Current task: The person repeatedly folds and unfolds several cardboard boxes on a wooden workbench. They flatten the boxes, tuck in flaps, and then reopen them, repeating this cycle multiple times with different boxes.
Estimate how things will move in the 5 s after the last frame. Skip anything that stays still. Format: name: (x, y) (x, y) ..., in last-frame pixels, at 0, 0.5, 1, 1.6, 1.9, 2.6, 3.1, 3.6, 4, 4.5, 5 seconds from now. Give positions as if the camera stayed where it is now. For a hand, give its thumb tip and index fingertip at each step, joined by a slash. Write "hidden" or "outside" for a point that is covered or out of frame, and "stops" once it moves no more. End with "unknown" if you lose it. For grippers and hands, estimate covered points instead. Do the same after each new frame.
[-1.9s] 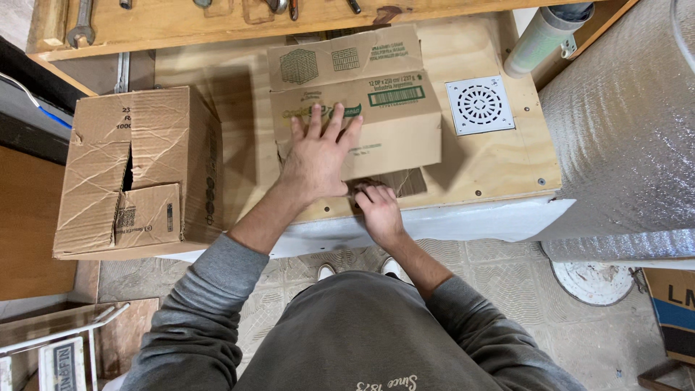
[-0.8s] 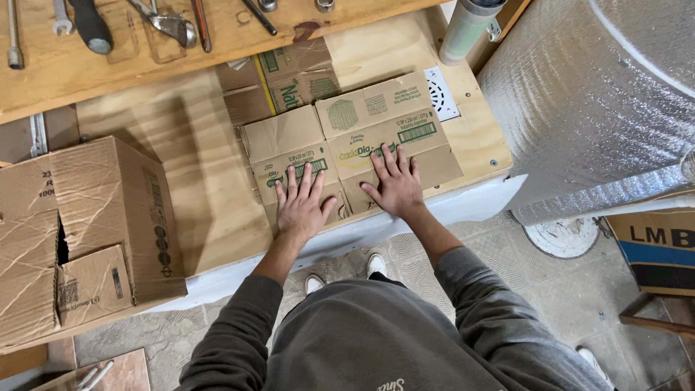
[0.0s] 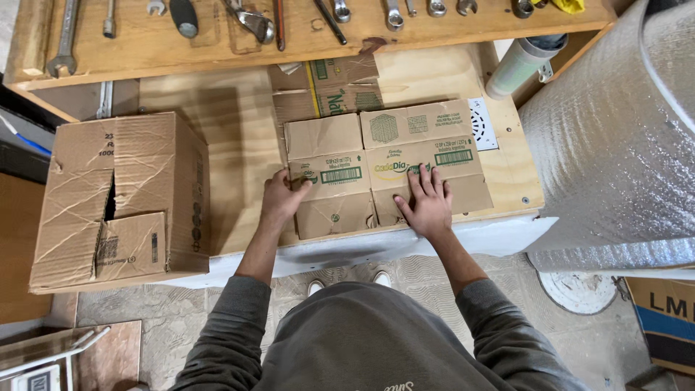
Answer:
cardboard box with green print: (386, 169) (389, 167) (382, 165) (380, 146) (346, 144) (333, 144) (327, 130) (328, 126) stops
left hand: (310, 183)/(287, 172) (315, 191)/(294, 175) (296, 173)/(282, 163) (304, 206)/(293, 200) (332, 207)/(325, 200) (296, 198)/(275, 181) (291, 177)/(274, 159) (305, 194)/(296, 170) (309, 194)/(295, 169) (307, 219)/(275, 199) (172, 196)/(164, 189)
right hand: (394, 200)/(406, 175) (445, 208)/(470, 198) (475, 192)/(492, 194) (426, 168)/(424, 161) (377, 170)/(391, 156) (368, 192)/(395, 166) (362, 169)/(377, 138) (362, 194)/(372, 162) (361, 193)/(372, 161) (373, 204)/(406, 179) (384, 216)/(395, 195)

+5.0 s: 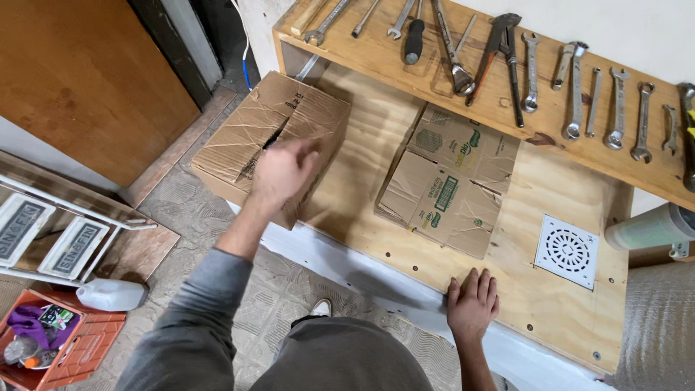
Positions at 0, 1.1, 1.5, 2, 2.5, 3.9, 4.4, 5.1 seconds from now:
brown cardboard box with black print: (274, 141) (328, 172) (442, 196) (476, 188) (465, 185) (457, 204) (466, 236) (472, 203)
left hand: (315, 160)/(312, 153) (317, 191)/(320, 138) (416, 217)/(471, 186) (455, 206)/(494, 209) (429, 219)/(474, 198) (420, 156)/(389, 144) (391, 201)/(378, 165) (393, 184)/(383, 155)
right hand: (452, 280)/(473, 270) (451, 289)/(468, 277) (434, 281)/(438, 273) (438, 243)/(452, 224) (442, 244)/(439, 234) (534, 200)/(552, 206) (581, 283)/(592, 262) (573, 271)/(583, 262)

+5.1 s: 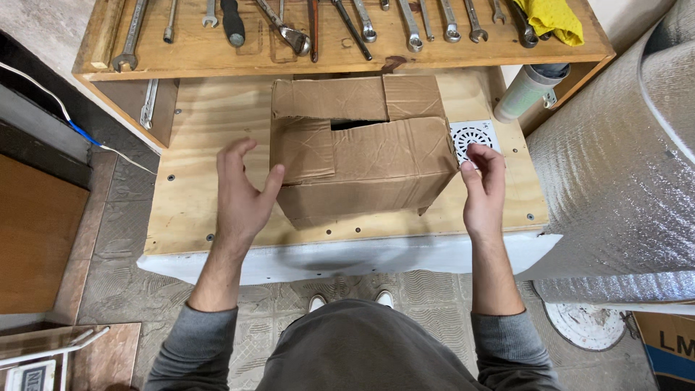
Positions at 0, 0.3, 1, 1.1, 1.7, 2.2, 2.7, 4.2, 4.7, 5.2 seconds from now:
brown cardboard box with black print: (362, 148) (362, 148) (379, 165) (379, 156) (359, 177) (351, 189) (313, 195) (326, 204) (296, 166) (349, 164)
left hand: (280, 170)/(256, 148) (341, 133)/(344, 94) (363, 170)/(407, 95) (366, 173)/(408, 100) (356, 225)/(388, 188) (347, 259)/(366, 209) (303, 278)/(322, 232) (209, 218)/(207, 205) (222, 206)/(216, 208) (293, 216)/(299, 216)
right hand: (467, 164)/(472, 152) (365, 179)/(374, 131) (372, 217)/(379, 195) (369, 205)/(376, 188) (369, 245)/(361, 244) (378, 275)/(372, 261) (370, 233)/(377, 203) (433, 186)/(429, 183) (463, 150)/(421, 150) (409, 196)/(411, 186)

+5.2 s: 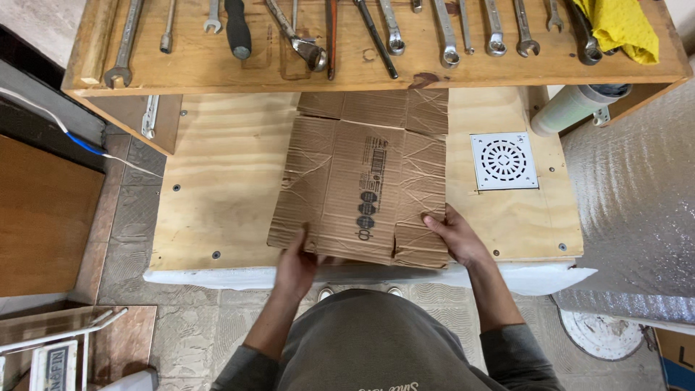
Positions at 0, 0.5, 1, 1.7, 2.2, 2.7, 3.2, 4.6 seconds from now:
brown cardboard box with black print: (364, 176) (358, 162) (359, 167) (357, 167) (361, 162) stops
left hand: (303, 233)/(309, 230) (315, 227)/(287, 203) (351, 237)/(334, 203) (348, 241)/(332, 207) (343, 237)/(326, 208) (288, 238)/(269, 222) (278, 245)/(270, 226) (276, 246)/(269, 227)
right hand: (428, 219)/(430, 205) (415, 196)/(436, 171) (375, 220)/(394, 188) (377, 220)/(393, 191) (384, 223)/(400, 193) (438, 234)/(455, 209) (447, 239)/(454, 217) (446, 235)/(449, 214)

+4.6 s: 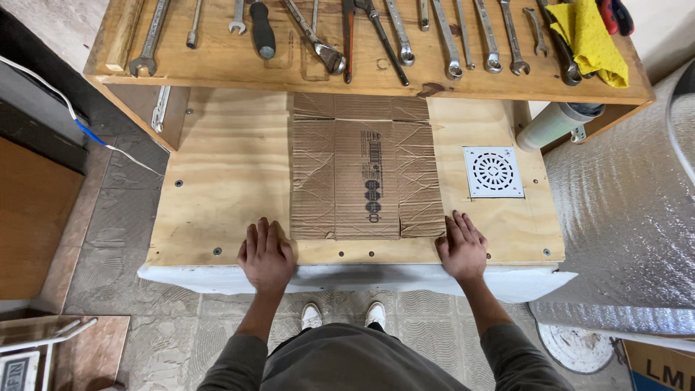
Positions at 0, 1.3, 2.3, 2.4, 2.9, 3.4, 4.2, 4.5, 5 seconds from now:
brown cardboard box with black print: (365, 165) (365, 165) (356, 177) (359, 178) (356, 201) (361, 217) (356, 214) (361, 215) (376, 206)
left hand: (281, 241)/(275, 222) (299, 225)/(285, 212) (349, 258)/(356, 225) (338, 261)/(351, 227) (298, 276)/(328, 255) (321, 263)/(330, 253) (335, 258)/(328, 216) (335, 254)/(329, 210) (336, 212)/(332, 192)
right hand: (442, 237)/(445, 217) (435, 220)/(438, 216) (378, 286)/(378, 274) (408, 269)/(411, 261) (421, 277)/(417, 241) (444, 276)/(438, 265) (393, 252)/(404, 210) (394, 242)/(404, 212) (391, 244)/(404, 234)

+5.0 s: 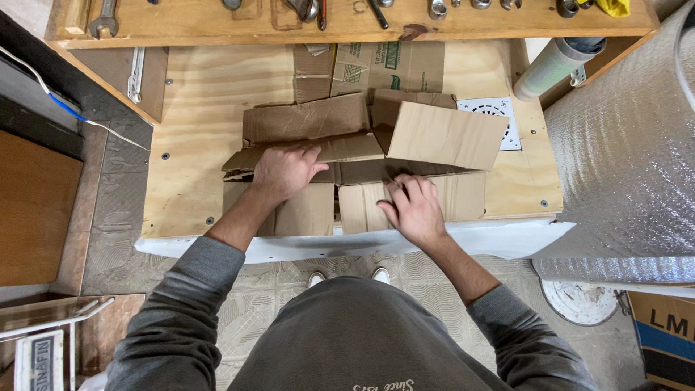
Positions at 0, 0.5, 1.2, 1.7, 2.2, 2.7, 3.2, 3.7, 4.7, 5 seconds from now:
brown cardboard box with black print: (364, 163) (355, 151) (352, 149) (363, 158) (354, 175) (342, 164) (343, 158) (347, 165) (358, 172) (363, 167)
left hand: (324, 171)/(318, 152) (339, 123)/(327, 116) (348, 104)/(333, 101) (387, 100)/(371, 91) (382, 121)/(366, 112) (376, 104)/(360, 103) (377, 107)/(365, 101) (357, 112)/(359, 91) (311, 237)/(286, 186) (304, 219)/(287, 189)
right hand: (380, 199)/(393, 189) (360, 200)/(371, 191) (342, 210)/(355, 202) (356, 221)/(363, 209) (333, 243)/(345, 230) (307, 226)/(321, 222) (302, 222)/(312, 208) (386, 178)/(396, 154) (426, 97)/(412, 90) (442, 100)/(418, 96)

